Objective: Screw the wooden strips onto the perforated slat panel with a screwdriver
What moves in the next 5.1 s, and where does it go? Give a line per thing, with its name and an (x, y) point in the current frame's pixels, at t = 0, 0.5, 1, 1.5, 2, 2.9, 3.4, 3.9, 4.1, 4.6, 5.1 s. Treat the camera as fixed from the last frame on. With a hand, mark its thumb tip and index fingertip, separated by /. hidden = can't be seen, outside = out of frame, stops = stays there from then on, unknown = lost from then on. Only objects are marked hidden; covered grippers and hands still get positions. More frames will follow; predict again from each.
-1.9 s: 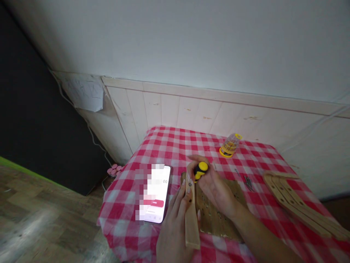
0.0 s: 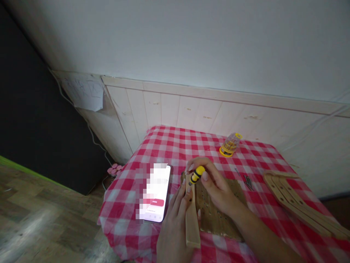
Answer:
right hand: (202, 172)/(191, 173) (213, 162)/(192, 163) (201, 171)/(201, 169) (199, 173)/(187, 173) (210, 164)/(188, 168) (211, 159)/(188, 165) (198, 172)/(201, 171) (199, 174)/(187, 176) (197, 176)/(199, 172) (207, 161)/(187, 166) (196, 177)/(199, 174)

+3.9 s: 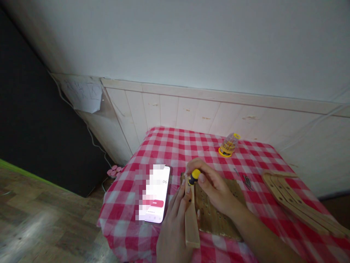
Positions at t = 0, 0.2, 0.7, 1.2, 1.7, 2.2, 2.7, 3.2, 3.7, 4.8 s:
yellow and black screwdriver: (194, 177) (199, 175) (198, 172) (199, 175) (198, 172) (202, 171) (196, 175) (200, 172) (201, 172) (197, 171)
right hand: (198, 174)/(186, 176) (195, 177)/(197, 172) (206, 161)/(186, 166) (194, 177)/(198, 174) (204, 163)/(189, 173) (198, 173)/(196, 171) (197, 174)/(191, 172) (207, 161)/(188, 168) (201, 172)/(195, 172) (203, 163)/(183, 165)

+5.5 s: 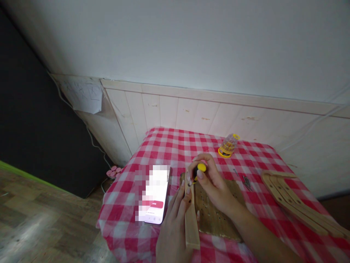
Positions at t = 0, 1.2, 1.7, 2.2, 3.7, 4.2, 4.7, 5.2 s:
yellow and black screwdriver: (199, 171) (198, 173) (197, 174) (197, 175) (194, 177) (194, 177) (197, 172) (197, 173)
left hand: (186, 215)/(191, 193) (187, 215)/(191, 193) (187, 216)/(191, 192) (187, 215)/(190, 191) (187, 215)/(190, 191) (188, 214)/(191, 191) (187, 212)/(190, 189) (198, 214)/(189, 189)
right hand: (197, 170)/(194, 165) (199, 172)/(195, 173) (202, 166)/(186, 175) (200, 173)/(192, 175) (198, 172)/(183, 175) (195, 176)/(190, 173) (199, 166)/(196, 164) (204, 161)/(187, 164)

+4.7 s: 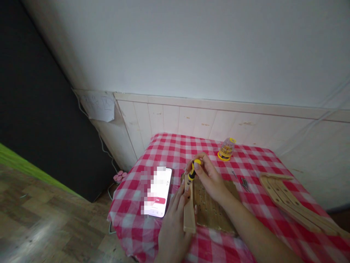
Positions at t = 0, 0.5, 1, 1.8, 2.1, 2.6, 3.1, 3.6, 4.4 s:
left hand: (188, 210)/(190, 189) (197, 213)/(189, 189) (195, 209)/(191, 196) (190, 209)/(193, 194) (190, 211)/(191, 193) (190, 214)/(191, 194) (190, 215)/(192, 195) stops
right hand: (195, 163)/(194, 163) (199, 159)/(186, 163) (194, 166)/(187, 169) (194, 164)/(187, 168) (201, 160)/(189, 171) (193, 166)/(185, 170) (191, 167)/(189, 170) (190, 165)/(194, 168) (193, 170)/(181, 170)

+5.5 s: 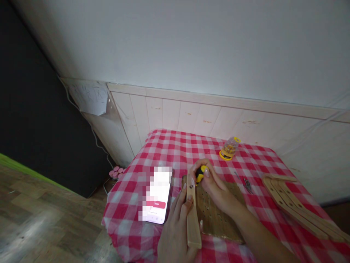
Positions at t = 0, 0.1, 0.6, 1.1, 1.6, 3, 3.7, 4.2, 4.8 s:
yellow and black screwdriver: (201, 174) (201, 175) (195, 179) (197, 177) (199, 175) (199, 176) (262, 157) (232, 207) (231, 208)
left hand: (189, 221)/(191, 197) (189, 220)/(192, 198) (189, 222)/(191, 198) (189, 221)/(191, 196) (190, 223)/(192, 199) (190, 222)/(191, 197) (194, 222)/(185, 194) (192, 220)/(182, 190) (192, 220)/(182, 191)
right hand: (204, 168)/(194, 173) (208, 167)/(189, 171) (200, 175)/(187, 178) (194, 177)/(194, 174) (208, 166)/(188, 170) (198, 172)/(195, 172) (278, 136)/(254, 150) (225, 198)/(219, 189) (226, 198)/(218, 189)

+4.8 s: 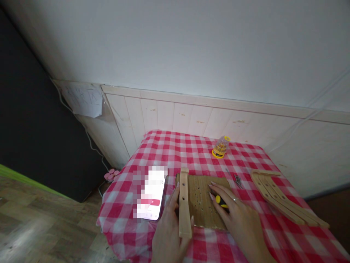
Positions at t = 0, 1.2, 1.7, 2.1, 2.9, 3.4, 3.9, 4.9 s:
yellow and black screwdriver: (221, 202) (229, 166) (226, 168) (228, 169) (230, 185) (201, 200) (199, 202) (200, 208)
small dark screw: hidden hidden hidden hidden (208, 178) (184, 196) (183, 198) (184, 199)
left hand: (185, 215)/(176, 188) (186, 214)/(183, 198) (188, 215)/(185, 201) (189, 214)/(186, 205) (188, 215)/(184, 204) (187, 218)/(186, 202) stops
right hand: (216, 192)/(210, 185) (229, 166)/(228, 167) (227, 168)/(223, 166) (227, 169)/(224, 169) (212, 176)/(207, 177) (190, 193)/(183, 198) (190, 194)/(182, 200) (191, 196)/(184, 203)

